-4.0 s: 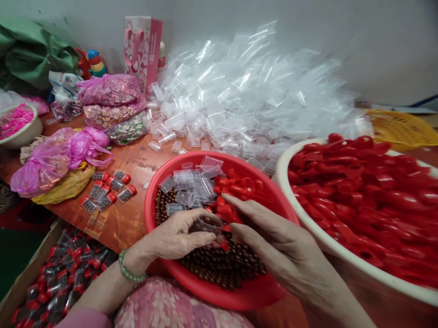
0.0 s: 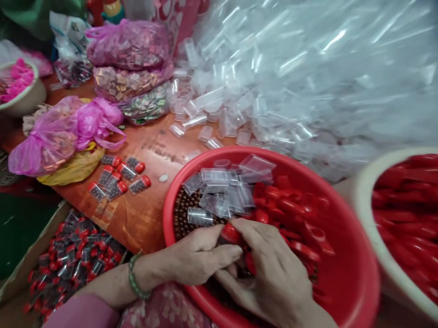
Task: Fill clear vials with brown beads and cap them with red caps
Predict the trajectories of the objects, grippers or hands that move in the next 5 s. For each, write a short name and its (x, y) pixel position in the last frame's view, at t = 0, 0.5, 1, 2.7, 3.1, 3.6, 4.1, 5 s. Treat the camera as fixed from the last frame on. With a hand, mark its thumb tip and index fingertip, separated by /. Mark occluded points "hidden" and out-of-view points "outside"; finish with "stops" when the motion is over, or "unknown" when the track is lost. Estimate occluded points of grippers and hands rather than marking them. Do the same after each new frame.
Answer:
clear plastic vial: (224, 241) (219, 238) hidden (217, 249) (109, 190) (104, 203) stops
red cap: (231, 232) (226, 228) (233, 240) (218, 227) (111, 180) (105, 193) stops
left hand: (252, 250)/(247, 254) (241, 247)/(250, 249) (225, 251)/(227, 257) (210, 208)/(234, 238) (119, 182)/(112, 172) (195, 197)/(201, 192) (192, 209)/(199, 203) (187, 210)/(195, 208)
right hand: (216, 248)/(228, 216) (218, 253)/(224, 221) (236, 245)/(232, 245) (201, 259)/(210, 212) (245, 240)/(240, 221) (202, 213)/(193, 209) (247, 203)/(228, 193) (188, 217)/(193, 213)

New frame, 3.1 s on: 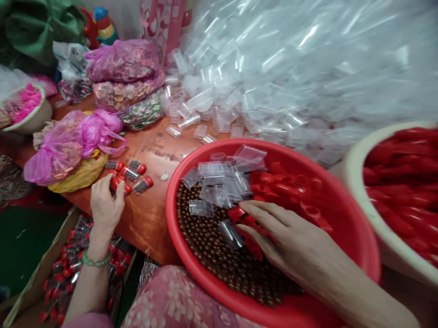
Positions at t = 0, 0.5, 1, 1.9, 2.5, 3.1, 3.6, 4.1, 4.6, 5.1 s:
clear plastic vial: (114, 191) (111, 204) stops
red cap: (116, 182) (111, 195) stops
clear plastic vial: (201, 209) (201, 209) (201, 209) (197, 205) (218, 241) (209, 222) (217, 228) (214, 215) (226, 221) (219, 215)
left hand: (124, 182)/(116, 174) (193, 189)/(198, 184) (190, 199)/(197, 194) (187, 201)/(194, 199) (220, 255)/(210, 236) (215, 231)/(220, 223) (223, 235)/(229, 228) (226, 222)/(225, 215) (244, 234)/(242, 223) (232, 226)/(235, 217)
right hand: (243, 224)/(237, 208) (202, 205)/(194, 202) (241, 190)/(224, 183) (191, 211)/(195, 208) (206, 235)/(214, 242) (219, 212)/(224, 228) (282, 239)/(272, 246) (251, 232)/(245, 233) (272, 222)/(260, 206) (285, 230)/(260, 214)

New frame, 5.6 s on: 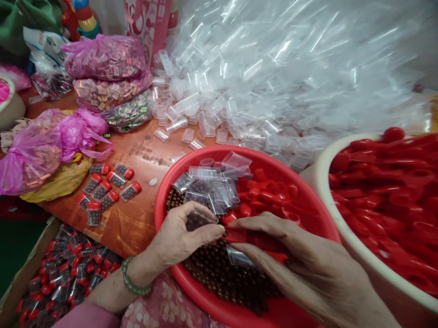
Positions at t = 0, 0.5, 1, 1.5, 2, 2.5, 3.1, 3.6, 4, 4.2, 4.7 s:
clear plastic vial: (201, 219) (198, 217) (203, 221) (205, 228) (214, 235) (212, 237) (213, 248) (223, 270) (148, 234) (132, 219) (111, 200)
red cap: (237, 234) (225, 228) (236, 219) (213, 218) (220, 228) (217, 229) (216, 230) (223, 245) (151, 221) (116, 195) (121, 196)
clear plastic vial: (241, 258) (241, 258) (241, 258) (241, 258) (241, 258) (241, 258) (241, 258) (241, 258) (241, 258) (245, 257) (228, 244)
left hand: (230, 230)/(214, 224) (223, 223)/(212, 217) (236, 234)/(217, 223) (231, 241)/(228, 232) (224, 247)/(222, 241) (223, 247)/(223, 241) (213, 210)/(228, 228) (216, 224)/(229, 248) (144, 210)/(162, 231) (113, 194)/(111, 195) (176, 243)/(182, 233)
right hand: (239, 243)/(234, 230) (223, 237)/(219, 212) (232, 225)/(240, 203) (219, 226)/(212, 216) (222, 231)/(215, 230) (213, 247)/(207, 222) (209, 250)/(205, 221) unknown

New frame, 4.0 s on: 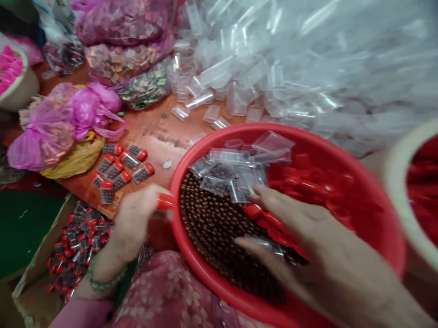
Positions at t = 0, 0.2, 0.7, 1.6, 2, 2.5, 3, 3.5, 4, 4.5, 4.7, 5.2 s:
clear plastic vial: (162, 214) (144, 199) (122, 180) stops
red cap: (166, 201) (128, 175) (133, 176) stops
clear plastic vial: (266, 246) (266, 248) (248, 232) (201, 231) (214, 236) (232, 244) (240, 235) (232, 234) (226, 231) (224, 221) (219, 213) (221, 214)
left hand: (160, 189)/(177, 212) (125, 173)/(123, 174) (191, 226)/(200, 216) (183, 212)/(194, 205) (186, 212)/(197, 207) (229, 250)/(215, 230) (229, 236)/(250, 201) (237, 242)/(245, 237) (230, 243)/(237, 241) (237, 236)/(240, 234) (237, 233)/(243, 222) (237, 222)/(242, 217)
right hand: (248, 236)/(249, 192) (270, 251)/(259, 234) (240, 239)/(232, 220) (198, 240)/(195, 230) (220, 237)/(209, 229) (216, 227)/(218, 228) (217, 213)/(223, 232) (234, 225)/(233, 234) (236, 245)/(240, 242) (243, 243)/(256, 245) (245, 237)/(245, 221) (267, 214)/(258, 207)

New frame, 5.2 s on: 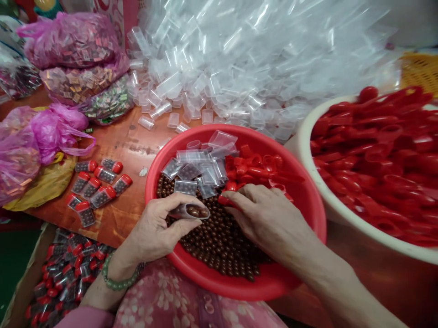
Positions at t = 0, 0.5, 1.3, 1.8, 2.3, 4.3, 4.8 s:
clear plastic vial: (190, 212) (183, 204) (195, 208) (199, 208) (198, 216) stops
red cap: (227, 199) (229, 189) (233, 207) (239, 191) (235, 193) hidden (211, 209)
left hand: (201, 217)/(204, 211) (202, 212)/(197, 205) (223, 214)/(209, 203) (221, 216)/(211, 208) (218, 228)/(214, 217) (216, 227)/(217, 220) (218, 230)/(216, 227)
right hand: (230, 203)/(223, 198) (231, 199)/(224, 191) (236, 213)/(223, 199) (235, 198)/(238, 189) (232, 201)/(246, 192) unknown

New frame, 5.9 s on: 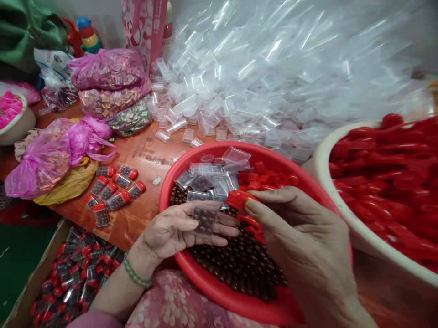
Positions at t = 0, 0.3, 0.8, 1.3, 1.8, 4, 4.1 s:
clear plastic vial: (205, 219) (189, 226) (211, 225) (203, 214) (197, 216) (207, 224) (206, 227)
red cap: (242, 200) (268, 225) (288, 217) (249, 247) hidden hidden (248, 208)
left hand: (202, 228)/(224, 209) (203, 236)/(216, 222) (223, 236)/(227, 214) (218, 223)/(219, 215) (209, 239)/(213, 210) (221, 239)/(237, 231) (220, 234)/(233, 230)
right hand: (244, 203)/(249, 199) (270, 222)/(271, 215) (299, 217)/(295, 210) (235, 228)/(244, 246) (216, 225)/(218, 230) unknown

